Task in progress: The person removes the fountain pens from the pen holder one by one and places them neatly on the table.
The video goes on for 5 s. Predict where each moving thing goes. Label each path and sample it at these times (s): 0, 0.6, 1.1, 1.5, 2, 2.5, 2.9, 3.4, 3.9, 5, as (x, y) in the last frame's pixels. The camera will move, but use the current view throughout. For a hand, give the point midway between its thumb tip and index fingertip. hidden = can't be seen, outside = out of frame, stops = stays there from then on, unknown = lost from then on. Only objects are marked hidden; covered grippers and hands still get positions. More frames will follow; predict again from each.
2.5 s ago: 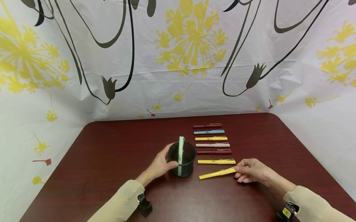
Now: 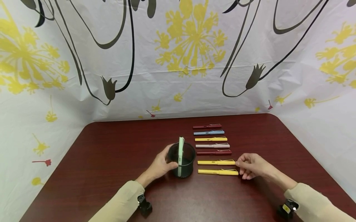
right hand: (239, 164) (229, 148) (210, 141) (198, 136) (190, 136) (185, 136) (184, 137) (183, 138) (183, 139) (189, 141)

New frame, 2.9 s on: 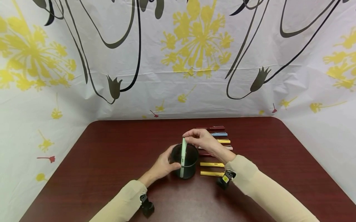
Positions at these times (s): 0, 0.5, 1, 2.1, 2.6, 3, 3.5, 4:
mint green fountain pen: (183, 157) (184, 157) (183, 157) (186, 159) (187, 156) (190, 150) (203, 145) (217, 145)
right hand: (188, 138) (187, 139) (187, 140) (193, 142) (197, 141) (205, 138) (220, 133) (238, 137)

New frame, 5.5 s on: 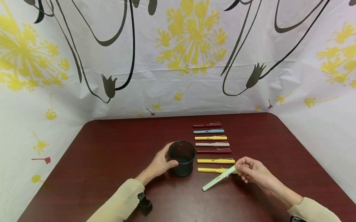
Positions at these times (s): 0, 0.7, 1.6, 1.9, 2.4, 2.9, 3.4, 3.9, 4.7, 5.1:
mint green fountain pen: (220, 178) (219, 179) (220, 183) (220, 183) (220, 183) (221, 184) (221, 184) (221, 184) (222, 191) (222, 191)
right hand: (239, 167) (240, 172) (240, 180) (241, 180) (241, 180) stops

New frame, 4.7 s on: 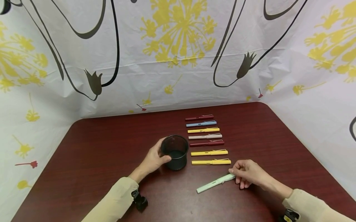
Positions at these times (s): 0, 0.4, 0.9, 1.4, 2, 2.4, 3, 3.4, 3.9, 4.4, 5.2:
mint green fountain pen: (216, 183) (216, 183) (216, 183) (215, 183) (216, 184) (215, 179) (214, 175) stops

